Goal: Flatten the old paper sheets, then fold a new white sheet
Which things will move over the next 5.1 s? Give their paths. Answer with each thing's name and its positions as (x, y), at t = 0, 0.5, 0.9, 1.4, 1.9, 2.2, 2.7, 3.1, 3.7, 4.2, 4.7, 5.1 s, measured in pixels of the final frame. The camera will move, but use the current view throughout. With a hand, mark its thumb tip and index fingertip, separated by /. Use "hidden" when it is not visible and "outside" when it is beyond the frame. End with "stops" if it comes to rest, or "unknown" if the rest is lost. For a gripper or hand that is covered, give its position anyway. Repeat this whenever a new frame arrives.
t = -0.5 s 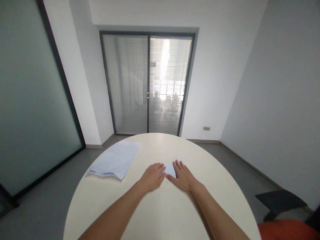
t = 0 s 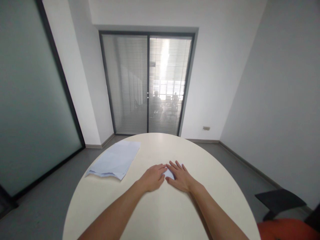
left hand: (164, 175)/(169, 169) (165, 175)/(168, 169) (165, 176)/(168, 169) (165, 177)/(167, 169) (165, 177)/(166, 169) (166, 177)/(166, 169) (166, 177)/(166, 169) (166, 177)/(167, 169) (163, 172)/(164, 170) stops
right hand: (166, 178)/(166, 164) (166, 176)/(172, 163) (167, 174)/(174, 162) (169, 173)/(176, 161) (170, 171)/(177, 161) (172, 170)/(178, 161) (171, 171)/(176, 161) (168, 173)/(168, 164) (166, 178)/(169, 163) (166, 178)/(170, 163) (168, 177)/(170, 164) (172, 173)/(172, 164)

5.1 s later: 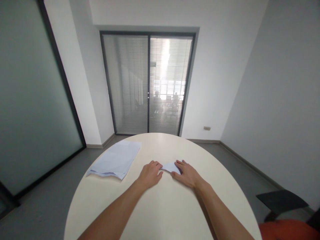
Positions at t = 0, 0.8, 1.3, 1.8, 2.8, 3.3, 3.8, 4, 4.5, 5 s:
folded white paper sheet: (170, 168) (170, 167) (170, 163) (173, 162) (173, 167) (173, 170) stops
left hand: (162, 172)/(163, 168) (158, 168)/(161, 168) (162, 167)/(165, 167) (161, 165)/(161, 155) (157, 167)/(159, 164) (155, 167)/(158, 165) (156, 167)/(159, 166) (155, 166)/(160, 165) (159, 168)/(162, 168) (160, 168)/(162, 167)
right hand: (173, 173)/(173, 164) (174, 171)/(174, 163) (169, 171)/(164, 164) (176, 156)/(174, 156) (185, 159)/(184, 162) (185, 164)/(186, 160) (187, 165)/(186, 160) (188, 165)/(187, 160) (189, 165)/(189, 159) (186, 165)/(186, 161)

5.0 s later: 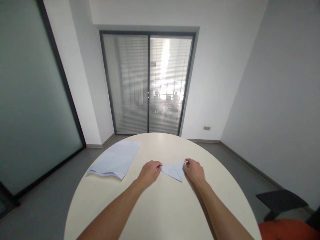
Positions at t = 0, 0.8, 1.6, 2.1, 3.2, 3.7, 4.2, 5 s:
left hand: (160, 168)/(162, 167) (159, 169)/(162, 166) (163, 169)/(162, 171) (164, 170)/(162, 170) (165, 172)/(162, 164) (159, 168)/(160, 169) (159, 168)/(160, 170) (165, 176)/(166, 176)
right hand: (186, 165)/(186, 161) (178, 166)/(181, 165) (174, 168)/(182, 161) (173, 169)/(182, 161) (173, 169)/(182, 160) (178, 167)/(181, 162) unknown

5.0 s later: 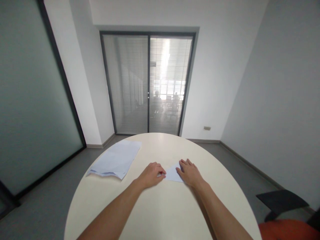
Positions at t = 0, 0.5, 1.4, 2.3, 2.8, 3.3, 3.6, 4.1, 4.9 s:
folded white paper sheet: (173, 173) (172, 173) (171, 172) (170, 172) (169, 171) (168, 170) (168, 170) (170, 167) (169, 158)
left hand: (165, 176)/(166, 175) (167, 178)/(165, 175) (163, 177)/(159, 165) (158, 174)/(158, 167) (164, 175)/(165, 170) (164, 175)/(165, 168) (164, 174)/(166, 167) (164, 173)/(168, 168) (166, 170)/(169, 170)
right hand: (178, 168)/(179, 162) (178, 167)/(179, 166) (172, 170)/(179, 161) (173, 170)/(179, 161) (172, 170)/(177, 161) (172, 168)/(175, 159) (173, 165)/(174, 158) (170, 169)/(170, 157) (174, 158)/(181, 146)

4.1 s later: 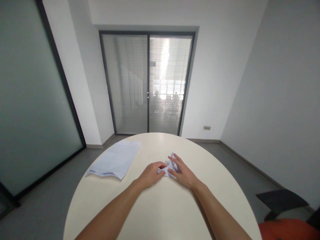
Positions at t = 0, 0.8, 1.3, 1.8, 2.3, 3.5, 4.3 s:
folded white paper sheet: (170, 167) (169, 158) (172, 163) (170, 166) (166, 163) (163, 167) (163, 172)
left hand: (164, 173)/(168, 167) (165, 170)/(168, 170) (166, 174)/(168, 176) (159, 168)/(163, 162) (157, 162)/(157, 157) (163, 173)/(163, 166) (166, 178)/(164, 165)
right hand: (170, 169)/(169, 157) (174, 158)/(181, 146) (181, 158)/(182, 157) (180, 164)/(181, 166) (175, 161)/(174, 158) (169, 173)/(164, 170) (168, 176)/(163, 167)

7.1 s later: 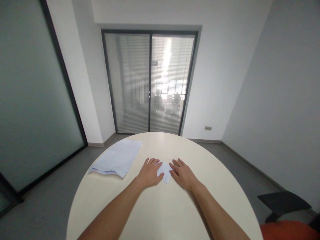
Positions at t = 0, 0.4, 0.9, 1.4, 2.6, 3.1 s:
left hand: (163, 174)/(163, 164) (163, 173)/(162, 163) (163, 172)/(162, 163) (162, 170)/(160, 162) (156, 165)/(156, 162) (163, 170)/(164, 166)
right hand: (171, 171)/(169, 164) (170, 170)/(170, 171) (171, 170)/(172, 173) (167, 177)/(167, 168) (167, 176)/(163, 171) (169, 173)/(166, 168)

